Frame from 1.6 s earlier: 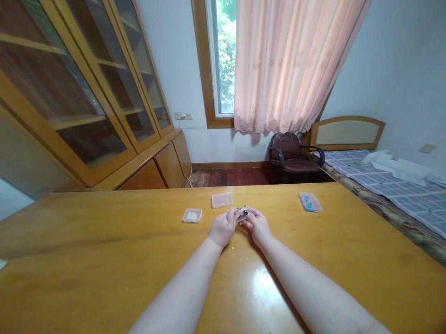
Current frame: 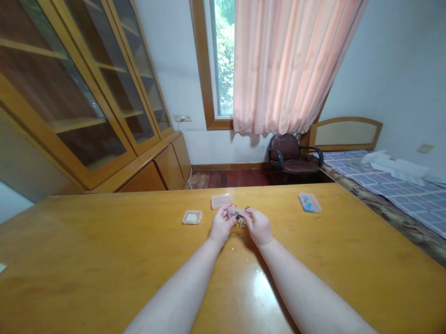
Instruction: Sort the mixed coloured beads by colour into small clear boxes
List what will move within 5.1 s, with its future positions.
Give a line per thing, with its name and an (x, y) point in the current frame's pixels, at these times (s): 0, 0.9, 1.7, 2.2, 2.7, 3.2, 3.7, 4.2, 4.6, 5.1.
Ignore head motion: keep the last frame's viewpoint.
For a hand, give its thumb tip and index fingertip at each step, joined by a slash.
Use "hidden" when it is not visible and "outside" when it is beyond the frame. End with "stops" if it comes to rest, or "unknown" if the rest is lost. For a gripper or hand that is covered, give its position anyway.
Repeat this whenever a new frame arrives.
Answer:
clear plastic box for brown beads: (236, 213) (244, 219) (234, 207) (235, 209) (233, 208) (239, 216) (237, 212) (238, 214) (238, 212) (224, 198)
left hand: (239, 217)/(232, 206) (233, 217)/(233, 202) (229, 215)/(226, 201) (228, 217)/(232, 206) (228, 213)/(226, 200) (241, 222)/(238, 206) (227, 211)/(230, 209) (231, 215)/(233, 214) (235, 221)/(231, 203) (220, 205)/(219, 192)
right hand: (243, 214)/(244, 212) (259, 201)/(256, 206) (249, 210)/(248, 209) (250, 213)/(247, 210) (240, 222)/(239, 205) (236, 231)/(245, 200) (246, 210)/(244, 210) (244, 212)/(242, 209) (244, 212)/(241, 208) (250, 208)/(245, 206)

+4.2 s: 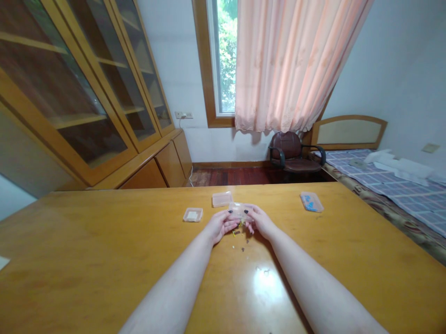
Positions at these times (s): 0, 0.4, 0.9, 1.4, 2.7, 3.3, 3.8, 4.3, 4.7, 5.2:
clear plastic box for brown beads: (239, 212) (240, 210) (225, 195) stops
clear plastic box for blue beads: (311, 202) (311, 202) (311, 202) (311, 202) (235, 213) (235, 212) (235, 213) (237, 212) (241, 213) (242, 210)
left hand: (232, 213)/(234, 212) (236, 219)/(232, 201) (221, 202)/(220, 189) (220, 202)/(216, 191) (235, 213)/(231, 205) (238, 214)/(229, 208) (239, 215)/(229, 208) (240, 214)/(231, 207) (235, 213)/(231, 202) (234, 210)/(232, 202)
right hand: (246, 210)/(243, 207) (245, 211)/(242, 206) (251, 206)/(247, 204) (259, 204)/(256, 201) (244, 215)/(241, 209) (244, 212)/(241, 211) (244, 213)/(243, 212) (247, 210)/(244, 210) (254, 205)/(248, 207) (254, 203)/(253, 208)

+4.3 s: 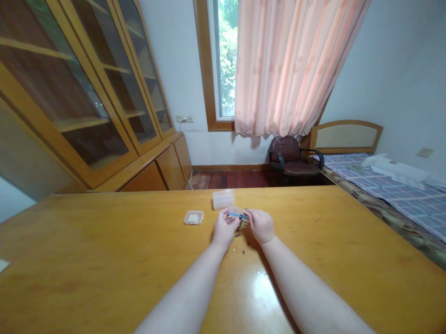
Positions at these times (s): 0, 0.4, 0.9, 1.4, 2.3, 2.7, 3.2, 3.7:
left hand: (241, 217)/(231, 210) (235, 216)/(231, 205) (234, 213)/(232, 205) (233, 214)/(232, 206) (224, 216)/(230, 206) (232, 214)/(227, 203) (226, 208)/(227, 204) (236, 215)/(226, 199)
right hand: (247, 213)/(244, 213) (254, 208)/(248, 210) (254, 206)/(253, 211) (252, 206)/(251, 208) (249, 212)/(247, 208) (249, 213)/(246, 203) (242, 222)/(238, 208) (242, 218)/(246, 200)

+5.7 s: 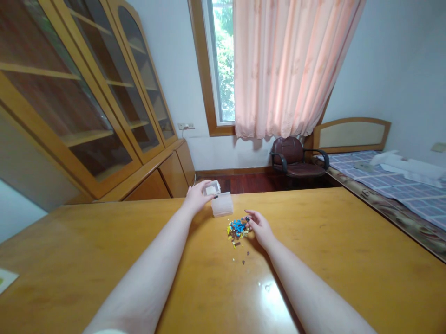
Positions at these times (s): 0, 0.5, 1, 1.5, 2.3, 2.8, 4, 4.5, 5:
small clear box with white contents: (212, 188) (221, 195) stops
pile of mixed coloured beads: (238, 229) (238, 229) (240, 228) (242, 232) (242, 231) hidden (240, 239) (236, 239) (247, 232)
left hand: (213, 195)/(211, 183) (223, 207)/(226, 198) (244, 236)/(237, 219) (265, 284)/(255, 240) (241, 230)/(241, 220) (243, 231)/(243, 221) (231, 230)/(232, 232) (237, 251)/(230, 227) (250, 234)/(248, 228)
right hand: (247, 220)/(246, 213) (253, 213)/(252, 210) (241, 223)/(238, 218) (281, 204)/(274, 206) (256, 209)/(251, 211) (237, 223)/(233, 220) (262, 212)/(255, 215) (245, 219)/(237, 217) (258, 213)/(253, 213)

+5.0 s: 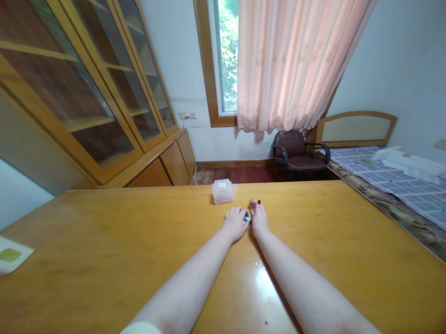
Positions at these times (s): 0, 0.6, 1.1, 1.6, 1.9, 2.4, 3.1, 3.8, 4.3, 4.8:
pile of mixed coloured beads: (246, 219) (241, 224) (233, 225) (235, 223) (243, 225) (250, 220) (233, 227) (243, 222) (236, 226) (229, 225)
left hand: (249, 221)/(248, 216) (235, 208)/(235, 214) (223, 214)/(226, 211) (231, 219)/(226, 207) (249, 229)/(247, 213) (247, 220)/(245, 223) (226, 213)/(229, 218) (241, 219)/(241, 220) (229, 208)/(231, 214) (216, 213)/(218, 209)
right hand: (257, 201)/(252, 202) (257, 201)/(251, 203) (252, 202)/(247, 203) (250, 203)/(243, 204) (257, 199)/(251, 201) (262, 199)/(256, 201) (258, 200)/(253, 201) (250, 202)/(243, 204) (248, 203)/(242, 205) (244, 207)/(241, 208)

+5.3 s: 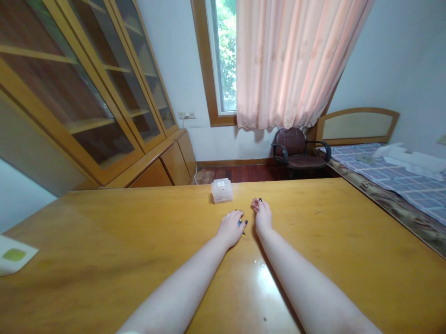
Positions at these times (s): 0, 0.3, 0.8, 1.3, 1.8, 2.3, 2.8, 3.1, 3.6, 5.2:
clear plastic box for brown beads: (222, 193) (222, 193) (222, 193) (222, 193) (222, 193) (222, 193) (222, 193) (222, 193) (222, 193) (236, 196)
clear plastic box for blue beads: (222, 188) (222, 188) (222, 188) (222, 188) (222, 188) (222, 188) (222, 188) (222, 188) (222, 188) (235, 191)
small clear box with white contents: (222, 184) (222, 184) (222, 184) (222, 184) (222, 184) (222, 184) (222, 184) (222, 184) (222, 184) (235, 186)
empty clear plastic box: (223, 199) (223, 199) (223, 199) (223, 199) (223, 199) (223, 199) (223, 199) (223, 199) (223, 199) (236, 201)
left hand: (245, 223)/(245, 214) (249, 228)/(249, 218) (240, 225)/(238, 213) (240, 225)/(243, 215) (240, 225)/(244, 212) (216, 225)/(221, 218) (221, 231)/(215, 216) (222, 230)/(215, 216) (204, 212)/(207, 209) unknown
right hand: (258, 201)/(255, 201) (257, 200)/(256, 201) (248, 203)/(245, 206) (249, 208)/(245, 209) (249, 206)/(245, 207) (256, 215)/(256, 207) (251, 226)/(256, 211) (251, 226)/(256, 211) (268, 208)/(261, 209) (249, 199)/(246, 193)

